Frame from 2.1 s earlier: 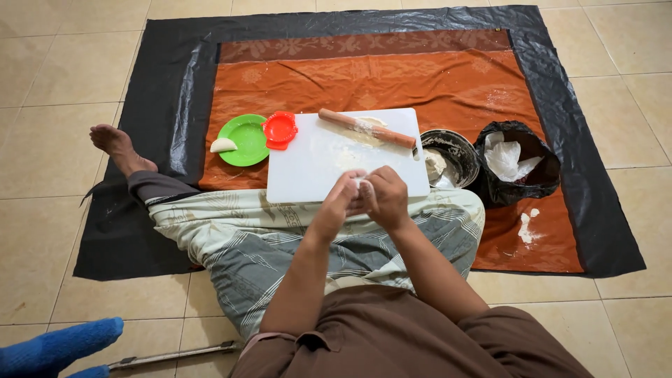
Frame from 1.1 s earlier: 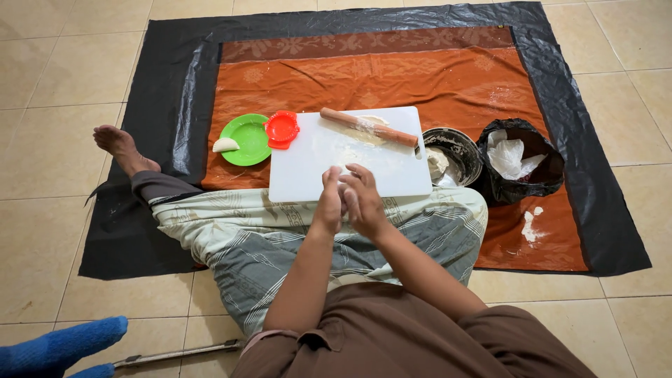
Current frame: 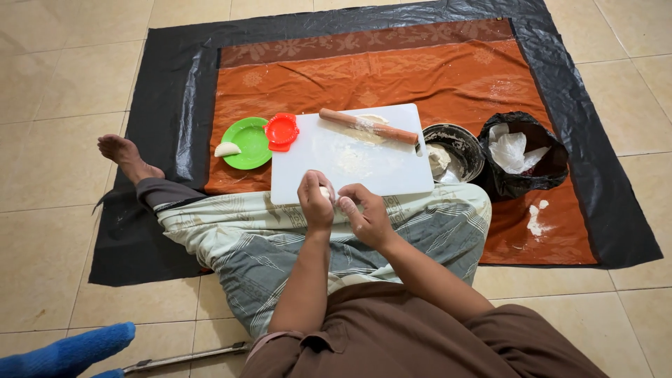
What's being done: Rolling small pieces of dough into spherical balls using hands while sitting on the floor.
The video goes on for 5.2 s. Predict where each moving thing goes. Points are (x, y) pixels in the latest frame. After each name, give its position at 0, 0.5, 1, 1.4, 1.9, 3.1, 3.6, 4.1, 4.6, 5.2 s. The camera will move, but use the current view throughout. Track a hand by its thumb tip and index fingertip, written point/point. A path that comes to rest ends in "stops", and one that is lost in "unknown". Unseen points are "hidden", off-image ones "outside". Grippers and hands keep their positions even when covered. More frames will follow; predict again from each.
small white dough ball: (323, 193) (338, 184) (353, 175) (336, 189) hidden (341, 179) (383, 186) (333, 187) (359, 185) (391, 183)
left hand: (307, 170)/(328, 191) (325, 172)/(341, 165) (351, 175)/(353, 163) (331, 168)/(339, 187) (332, 172)/(347, 162) (318, 166)/(338, 166) (348, 169)/(359, 166) (323, 169)/(337, 179) (346, 172)/(350, 162) (353, 178)/(363, 170)
right hand: (343, 199)/(337, 196) (356, 182)/(355, 190) (361, 177)/(357, 154) (357, 186)/(345, 175) (357, 178)/(356, 186) (347, 192)/(335, 177) (357, 182)/(374, 181) (362, 190)/(348, 168) (369, 179)/(358, 180) (376, 171)/(382, 180)

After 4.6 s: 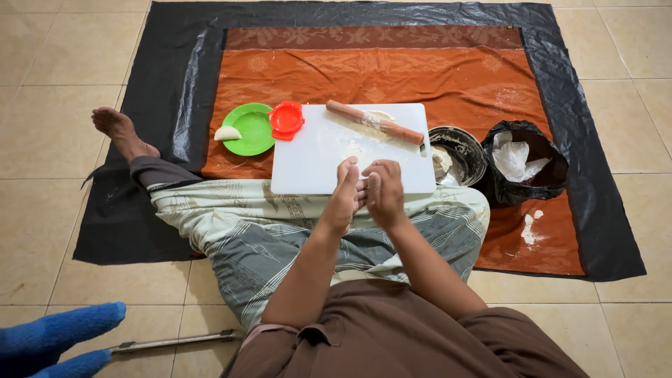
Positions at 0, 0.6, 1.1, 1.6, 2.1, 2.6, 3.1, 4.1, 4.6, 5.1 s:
small white dough ball: (363, 180) (395, 180) (338, 187) (343, 181) (349, 174) (366, 180) (382, 186) (334, 194) (347, 185) (359, 178)
left hand: (352, 165)/(355, 156) (358, 172)/(369, 165) (308, 168)/(341, 174) (359, 168)/(373, 162) (351, 168)/(350, 156) (348, 164)/(354, 162) (365, 170)/(365, 165) (314, 171)/(342, 187) (356, 167)/(359, 162) (368, 174)/(360, 163)
right hand: (374, 174)/(362, 174) (380, 167)/(386, 177) (365, 192)/(354, 180) (381, 171)/(374, 176) (374, 190)/(364, 160) (365, 182)/(355, 178) (388, 166)/(384, 166) (375, 204)/(370, 179) (382, 172)/(364, 184) (380, 175)/(375, 159)

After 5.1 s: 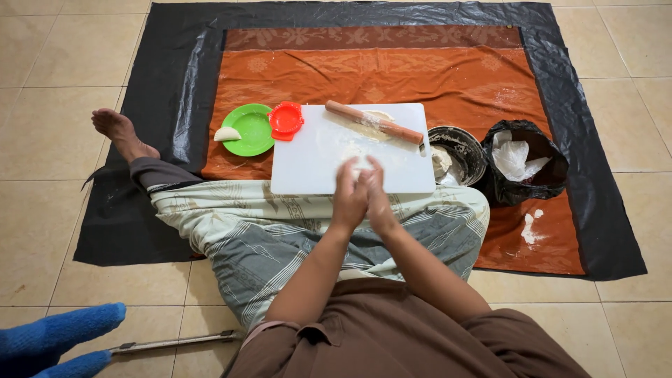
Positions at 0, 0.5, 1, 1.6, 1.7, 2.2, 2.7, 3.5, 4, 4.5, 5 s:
small white dough ball: (358, 175) (352, 185) (388, 187) (341, 188) (352, 184) (384, 182) (336, 182) (383, 184) (341, 188) (341, 183) (342, 178)
left hand: (367, 171)/(359, 160) (344, 164)/(355, 176) (367, 174)/(365, 170) (336, 163)/(346, 184) (340, 162)/(355, 173) (348, 164)/(353, 162) (315, 164)/(338, 169) (356, 167)/(362, 163) (340, 168)/(344, 187) (368, 180)/(367, 176) (348, 168)/(340, 154)
right hand: (379, 173)/(375, 157) (359, 191)/(349, 175) (365, 178)/(381, 179) (365, 190)/(352, 174) (362, 187)/(346, 172) (360, 176)/(376, 179) (355, 186)/(347, 172) (357, 182)/(375, 188) (363, 187)/(352, 183) (375, 171)/(380, 194) (380, 184)/(355, 155)

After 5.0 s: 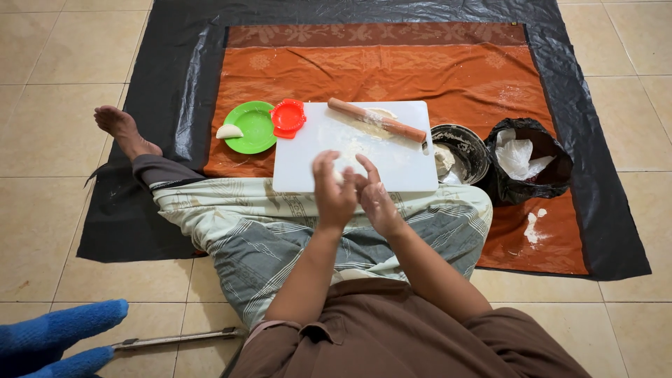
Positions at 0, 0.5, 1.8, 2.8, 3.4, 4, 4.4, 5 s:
small white dough ball: (342, 176) hidden hidden hidden hidden hidden (349, 188) (371, 186)
left hand: (349, 167)/(341, 152) (341, 165)/(360, 172) (329, 163)/(352, 165) (329, 166)/(336, 188) (351, 168)/(362, 169) (336, 165)/(340, 166) (338, 164)/(344, 165) (362, 174)/(357, 166)
right hand: (381, 183)/(355, 153) (353, 185)/(344, 175) (349, 188)/(336, 175) (357, 194)/(344, 184) (374, 170)/(375, 182) (362, 190)/(353, 163) (355, 187)/(344, 174) (381, 165)/(375, 161)

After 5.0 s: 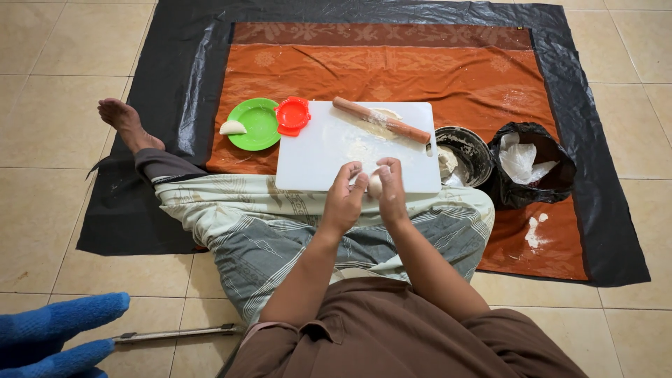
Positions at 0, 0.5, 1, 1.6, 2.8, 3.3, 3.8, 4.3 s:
small white dough ball: (375, 185) (336, 185) (381, 183) hidden (334, 178) (358, 182) (380, 186) (332, 184)
left hand: (366, 173)/(362, 164) (327, 164)/(344, 183) (353, 167)/(363, 164) (318, 165)/(323, 163) (342, 170)/(334, 159) (350, 167)/(340, 162) (368, 174)/(356, 164) (316, 167)/(331, 178)
right hand: (385, 164)/(379, 161) (348, 191)/(349, 175) (367, 168)/(373, 179) (357, 195)/(345, 164) (373, 192)/(360, 163) (361, 185)/(347, 174) (372, 172)/(368, 186) (368, 185)/(350, 177)

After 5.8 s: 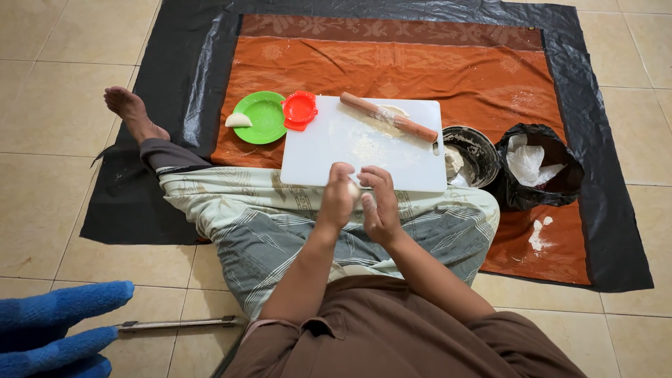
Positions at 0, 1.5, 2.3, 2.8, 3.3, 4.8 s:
small white dough ball: (353, 187) hidden (338, 188) (376, 187) (375, 183) (368, 176)
left hand: (343, 168)/(354, 170) (361, 165)/(376, 164) (327, 166)/(348, 178) (357, 167)/(360, 155) (367, 172)/(367, 161) (376, 179)/(362, 162)
right hand: (366, 193)/(356, 175) (375, 172)/(376, 185) (373, 185)/(359, 171) (384, 180)/(368, 172) (394, 167)/(383, 159) (390, 169)/(379, 152)

